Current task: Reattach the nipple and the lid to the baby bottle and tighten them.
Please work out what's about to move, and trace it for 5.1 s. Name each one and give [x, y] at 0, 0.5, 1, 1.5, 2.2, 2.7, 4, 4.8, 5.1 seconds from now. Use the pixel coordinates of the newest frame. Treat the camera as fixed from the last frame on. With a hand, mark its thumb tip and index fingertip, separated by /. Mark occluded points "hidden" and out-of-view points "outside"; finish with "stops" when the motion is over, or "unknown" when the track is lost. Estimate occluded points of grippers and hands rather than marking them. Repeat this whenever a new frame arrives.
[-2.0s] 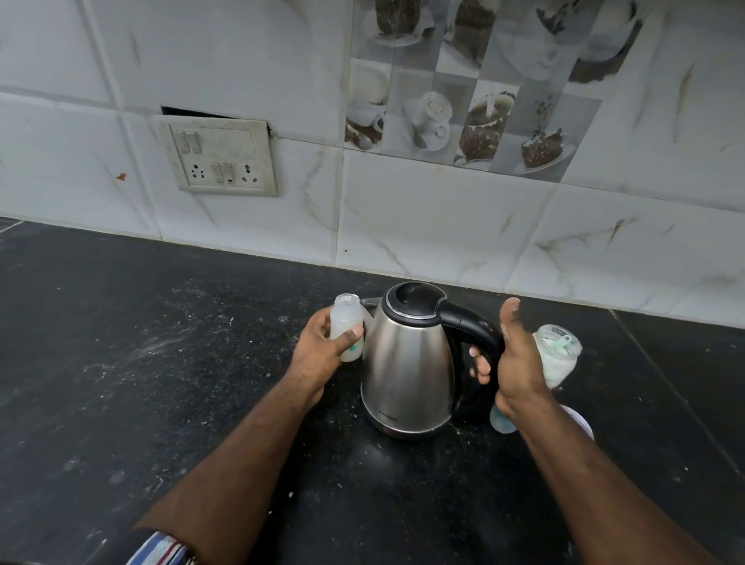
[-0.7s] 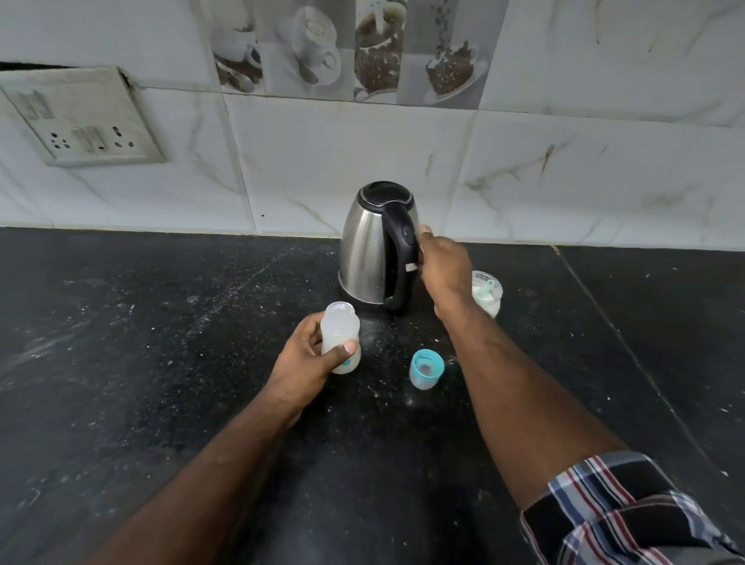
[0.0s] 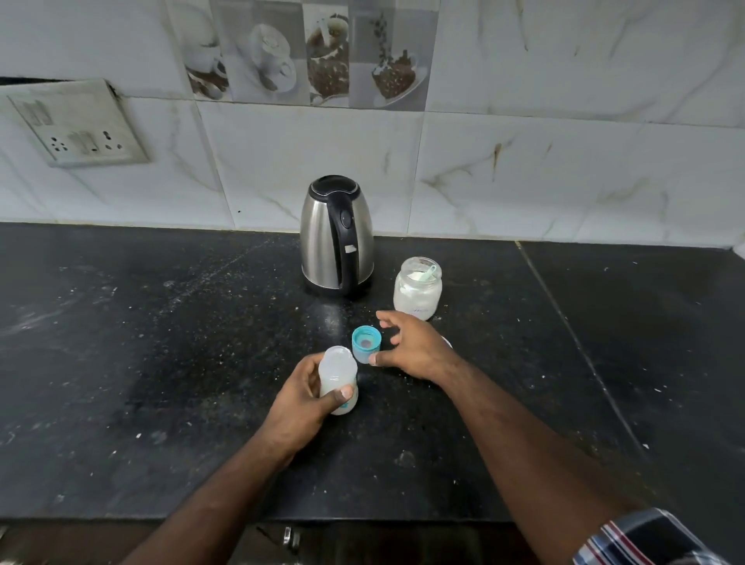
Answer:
baby bottle: [339, 380] [351, 381] [349, 385] [349, 385] [349, 385] [349, 385] [347, 392] stops
nipple with blue screw ring: [367, 339] [366, 339] [357, 299] [355, 291] [371, 338] [357, 358] [352, 362] stops
clear plastic bottle cap: [364, 354] [358, 337] [350, 316] [338, 316] [336, 345] [330, 345] stops
left hand: [355, 391]/[338, 360] [366, 397]/[353, 362] [333, 351]/[325, 307] [346, 339]/[340, 312] [350, 362]/[338, 341] [337, 374]/[330, 340] [361, 400]/[352, 365] stops
right hand: [369, 363]/[377, 312] [360, 357]/[361, 311] [350, 320]/[355, 270] [348, 309]/[353, 266] [361, 359]/[356, 321] [353, 379]/[337, 344] [331, 386]/[341, 338] [331, 373]/[342, 318] [346, 385]/[335, 320]

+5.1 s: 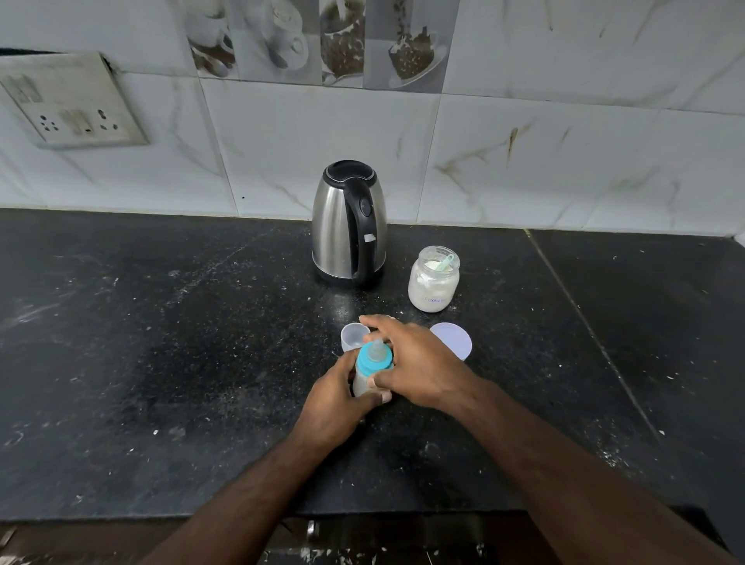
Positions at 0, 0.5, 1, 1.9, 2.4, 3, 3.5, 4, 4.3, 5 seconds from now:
baby bottle: [369, 384] [372, 386] [372, 386] [371, 385] [369, 385] [373, 339] [377, 304] [388, 288] [384, 278] [394, 261]
nipple with blue screw ring: [375, 356] [375, 358] [375, 358] [375, 365] [374, 365] [380, 306] [384, 263] [394, 239] [387, 226] [397, 208]
clear plastic bottle cap: [354, 338] [356, 339] [373, 294] [382, 337] [378, 349] [389, 283] [390, 240] [395, 219] [386, 209] [397, 181]
left hand: [388, 396]/[376, 356] [365, 367]/[341, 327] [380, 314]/[375, 279] [390, 394]/[379, 358] [395, 389]/[383, 354] [398, 338]/[387, 315] [399, 292]/[395, 274] [417, 270]/[412, 259] [405, 253]/[402, 247] [424, 234]/[412, 231]
right hand: [373, 378]/[359, 312] [405, 322]/[393, 305] [397, 277]/[389, 289] [380, 340]/[368, 319] [381, 374]/[354, 339] [387, 307]/[364, 269] [389, 260]/[370, 217] [355, 191]/[357, 195] [351, 178]/[342, 182] [365, 142]/[364, 157]

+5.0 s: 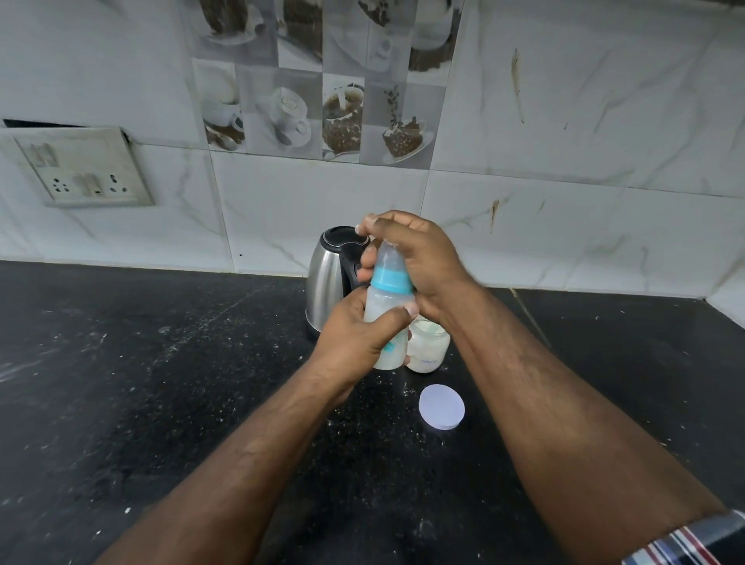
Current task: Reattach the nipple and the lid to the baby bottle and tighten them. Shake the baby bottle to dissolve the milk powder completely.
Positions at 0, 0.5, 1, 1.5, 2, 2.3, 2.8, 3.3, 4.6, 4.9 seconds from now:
baby bottle: [388, 330] [389, 336] [410, 323] [416, 322] [410, 317] [397, 344] [402, 319] [405, 303] [399, 312] [401, 318]
nipple with blue screw ring: [391, 280] [395, 294] [430, 282] [433, 280] [429, 275] [404, 301] [419, 276] [430, 262] [418, 270] [418, 274]
clear plastic bottle cap: [391, 256] [399, 274] [439, 263] [442, 260] [439, 254] [408, 281] [429, 256] [442, 242] [428, 248] [428, 252]
left hand: [416, 305]/[405, 301] [411, 350]/[396, 307] [372, 428]/[366, 368] [374, 445]/[368, 389] [372, 446]/[367, 387] stops
right hand: [363, 222]/[362, 235] [369, 320]/[389, 284] [395, 305]/[422, 279] [398, 307]/[421, 278] [396, 300]/[416, 270] [383, 320]/[404, 273] [392, 295]/[415, 262] [391, 287]/[434, 233] [388, 294]/[413, 260] [386, 303]/[409, 268]

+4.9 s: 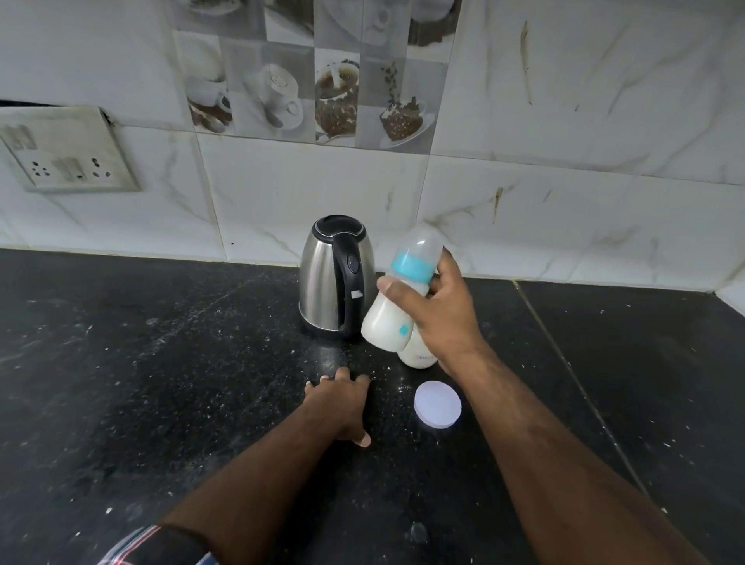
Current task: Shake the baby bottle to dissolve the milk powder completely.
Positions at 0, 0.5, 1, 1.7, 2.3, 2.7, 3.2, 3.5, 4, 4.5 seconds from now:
baby bottle: [393, 316] [395, 308] [390, 322] [384, 353] [381, 335] [376, 349] [389, 340] [392, 341] [382, 319] [387, 312]
nipple with blue screw ring: [413, 268] [420, 262] [410, 278] [387, 313] [392, 291] [381, 304] [384, 293] [391, 297] [389, 279] [393, 271]
clear plastic bottle cap: [424, 245] [432, 238] [421, 257] [389, 290] [398, 268] [385, 281] [382, 269] [392, 264] [392, 261] [399, 252]
left hand: [363, 445]/[361, 378] [363, 444]/[361, 378] [364, 444]/[360, 379] [363, 445]/[361, 378] [364, 443]/[362, 378] [366, 442]/[363, 381] [417, 381]/[408, 341] [413, 375]/[415, 346] [411, 349]/[403, 332] [415, 344]/[404, 329]
right hand: [378, 299]/[404, 262] [385, 286]/[412, 253] [379, 295]/[406, 261] [362, 324]/[388, 277] [366, 310]/[390, 264] [353, 323]/[374, 297] [347, 310]/[375, 285] [359, 290]/[368, 263] [351, 275]/[370, 263] [361, 277]/[377, 261]

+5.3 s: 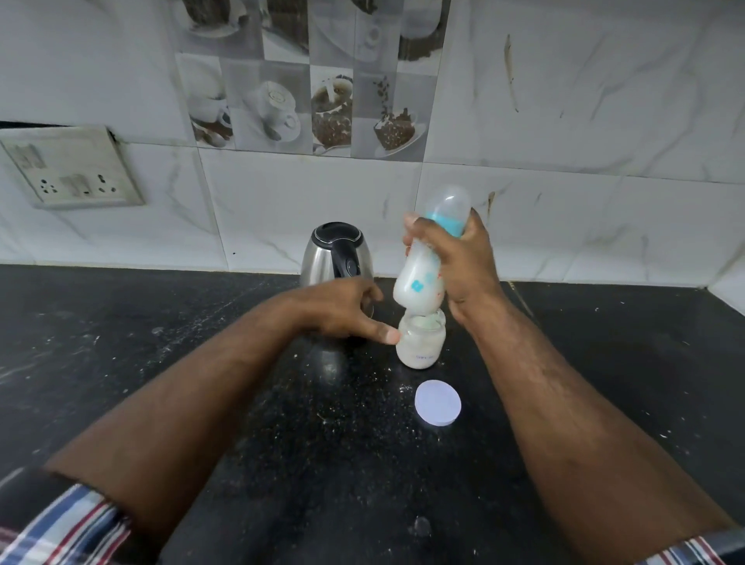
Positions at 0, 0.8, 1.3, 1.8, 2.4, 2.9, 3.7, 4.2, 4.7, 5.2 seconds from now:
baby bottle: [423, 276] [408, 308] [397, 313] [397, 316] [390, 309] [386, 323] [391, 326] [395, 328] [394, 337] [384, 349]
nipple with blue screw ring: [443, 226] [427, 264] [416, 267] [412, 272] [409, 263] [398, 279] [406, 282] [406, 285] [402, 297] [382, 307]
clear plastic bottle cap: [451, 204] [433, 243] [424, 248] [419, 252] [415, 242] [405, 261] [415, 265] [412, 268] [406, 277] [382, 287]
left hand: [402, 336]/[383, 302] [363, 432]/[354, 382] stops
right hand: [401, 228]/[422, 220] [387, 267]/[411, 254] [378, 271]/[402, 261] [378, 272]/[403, 260] [370, 273]/[395, 257] [364, 281]/[390, 261] [371, 282]/[398, 269] [373, 284]/[399, 266] [369, 298]/[394, 276] [353, 309]/[377, 284]

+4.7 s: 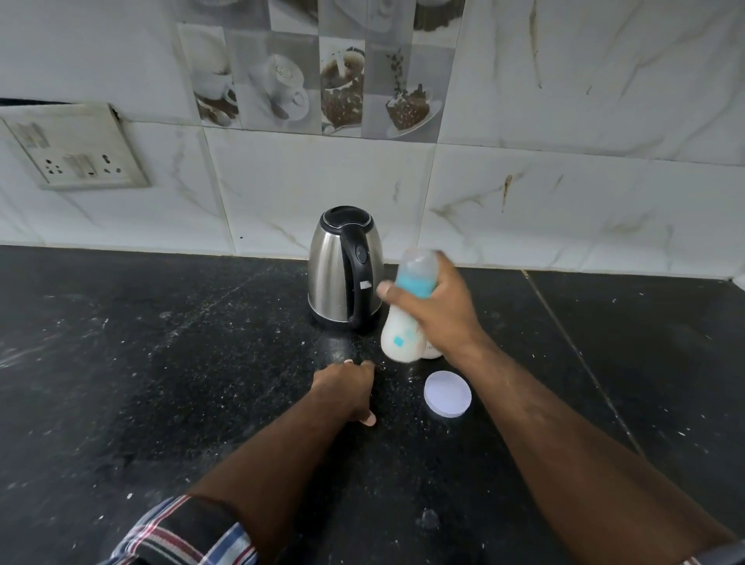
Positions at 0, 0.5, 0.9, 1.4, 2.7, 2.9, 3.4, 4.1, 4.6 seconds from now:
baby bottle: [405, 327] [394, 339] [398, 307] [393, 312] [396, 318] [393, 338] [377, 337] [405, 307] [403, 310]
nipple with blue screw ring: [414, 285] [393, 296] [421, 261] [417, 266] [415, 273] [397, 297] [389, 290] [433, 265] [426, 266]
clear plastic bottle cap: [419, 264] [393, 275] [432, 241] [428, 247] [426, 256] [399, 276] [394, 271] [446, 249] [437, 248]
right hand: [380, 286]/[406, 263] [363, 298]/[388, 271] [378, 270]/[408, 254] [378, 276]/[406, 259] [379, 271]/[409, 257] [365, 294]/[392, 271] [356, 291]/[385, 267] [391, 267]/[420, 258] [390, 267]/[418, 254]

